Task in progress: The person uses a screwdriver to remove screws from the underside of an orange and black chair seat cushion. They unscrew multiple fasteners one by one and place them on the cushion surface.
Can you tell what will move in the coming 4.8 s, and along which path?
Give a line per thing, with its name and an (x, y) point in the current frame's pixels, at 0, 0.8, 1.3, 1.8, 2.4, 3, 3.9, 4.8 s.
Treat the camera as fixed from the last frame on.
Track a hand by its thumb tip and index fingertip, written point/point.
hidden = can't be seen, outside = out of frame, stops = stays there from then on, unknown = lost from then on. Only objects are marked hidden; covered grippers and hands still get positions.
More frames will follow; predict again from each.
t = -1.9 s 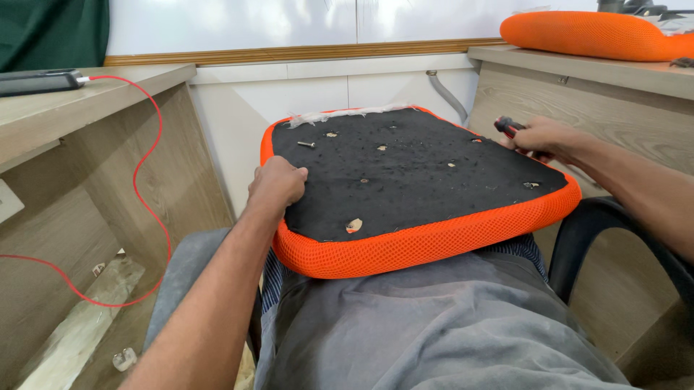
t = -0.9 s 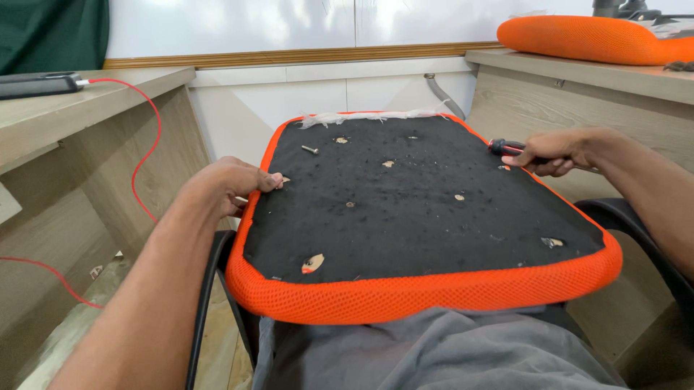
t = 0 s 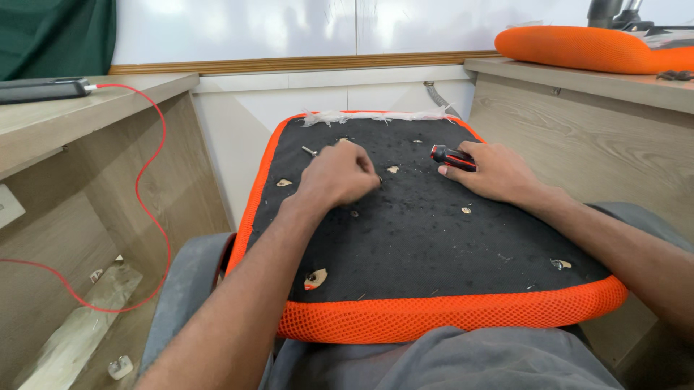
red and black screwdriver: (464, 163) (467, 160) (470, 156) (501, 113) (506, 110) (378, 123) (367, 123) (364, 120)
left hand: (368, 178)/(363, 170) (339, 153)/(344, 153) (391, 171)/(370, 164) (417, 178)/(403, 174) (465, 195)/(466, 182) (380, 186)/(370, 187) (366, 186)/(365, 182) (362, 186)/(365, 184)
right hand: (442, 173)/(466, 169) (444, 171)/(468, 166) (447, 168)/(467, 160) (506, 65)/(493, 82) (511, 64)/(498, 80) (366, 93)/(361, 106) (349, 120)/(352, 108) (336, 122)/(357, 119)

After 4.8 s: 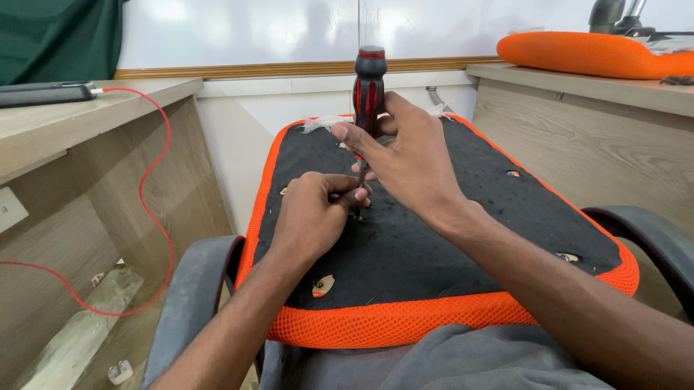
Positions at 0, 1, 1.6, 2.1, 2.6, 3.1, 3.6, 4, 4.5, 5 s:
right hand: (338, 128)/(359, 125) (352, 125)/(348, 125) (364, 119)/(348, 130) (358, 125)/(349, 117) (357, 131)/(351, 125) (353, 141)/(352, 123) (355, 144)/(354, 126) (353, 144)/(353, 126) (357, 141)/(357, 125) (363, 137)/(357, 121)

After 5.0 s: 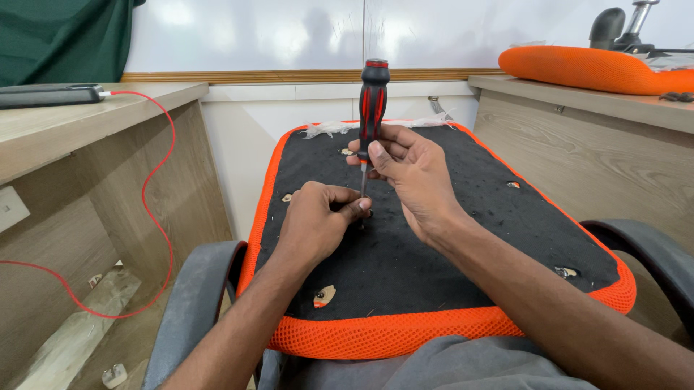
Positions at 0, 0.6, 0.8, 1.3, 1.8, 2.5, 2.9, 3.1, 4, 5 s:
right hand: (368, 147)/(362, 130) (365, 148)/(361, 133) (364, 152)/(362, 131) (366, 152)/(355, 135) (363, 152)/(359, 137) (376, 160)/(363, 137) (361, 160)/(361, 137) (366, 155)/(361, 133) (363, 152)/(350, 146) (366, 149)/(352, 149)

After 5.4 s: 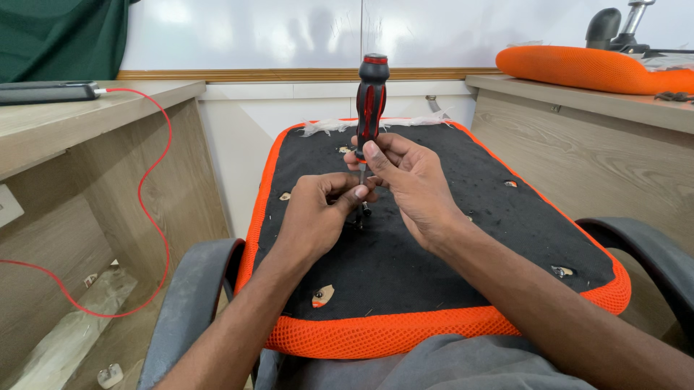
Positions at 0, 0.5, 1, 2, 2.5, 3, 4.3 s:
left hand: (368, 189)/(375, 184) (368, 194)/(367, 188) (368, 197)/(360, 192) (366, 190)/(369, 186) (368, 187)/(371, 179) (369, 188)/(364, 186) (364, 187)/(372, 183)
right hand: (366, 145)/(352, 144) (363, 150)/(354, 145) (363, 150)/(354, 148) (366, 148)/(356, 142) (365, 149)/(361, 133) (367, 146)/(359, 137) (368, 145)/(354, 143)

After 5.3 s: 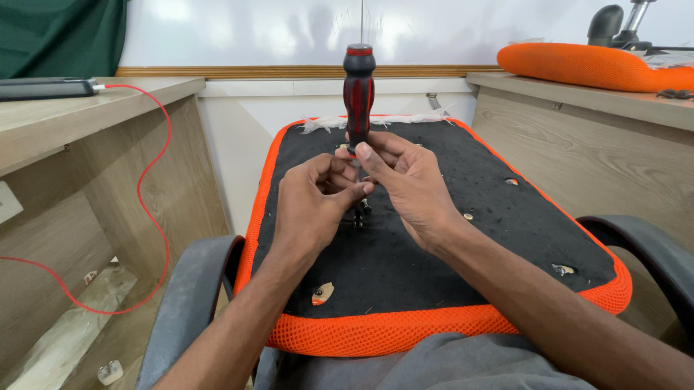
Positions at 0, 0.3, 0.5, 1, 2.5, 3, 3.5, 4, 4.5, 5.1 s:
left hand: (369, 185)/(359, 179) (366, 177)/(377, 173) (364, 182)/(366, 175) (367, 182)/(370, 177) (368, 176)/(379, 171) (369, 181)/(379, 173) (371, 182)/(374, 175) (371, 180)/(374, 175) (369, 183)/(366, 177) (370, 179)/(378, 171)

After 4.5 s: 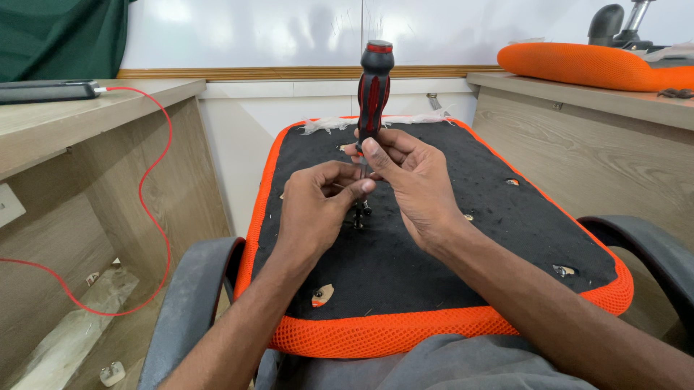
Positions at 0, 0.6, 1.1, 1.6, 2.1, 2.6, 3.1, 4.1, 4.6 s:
left hand: (369, 183)/(366, 177) (370, 179)/(379, 172) (373, 183)/(375, 176) (374, 187)/(365, 181) (368, 181)/(373, 174) (370, 180)/(378, 170) (371, 180)/(379, 174) (365, 177)/(369, 166) (366, 175)/(378, 165)

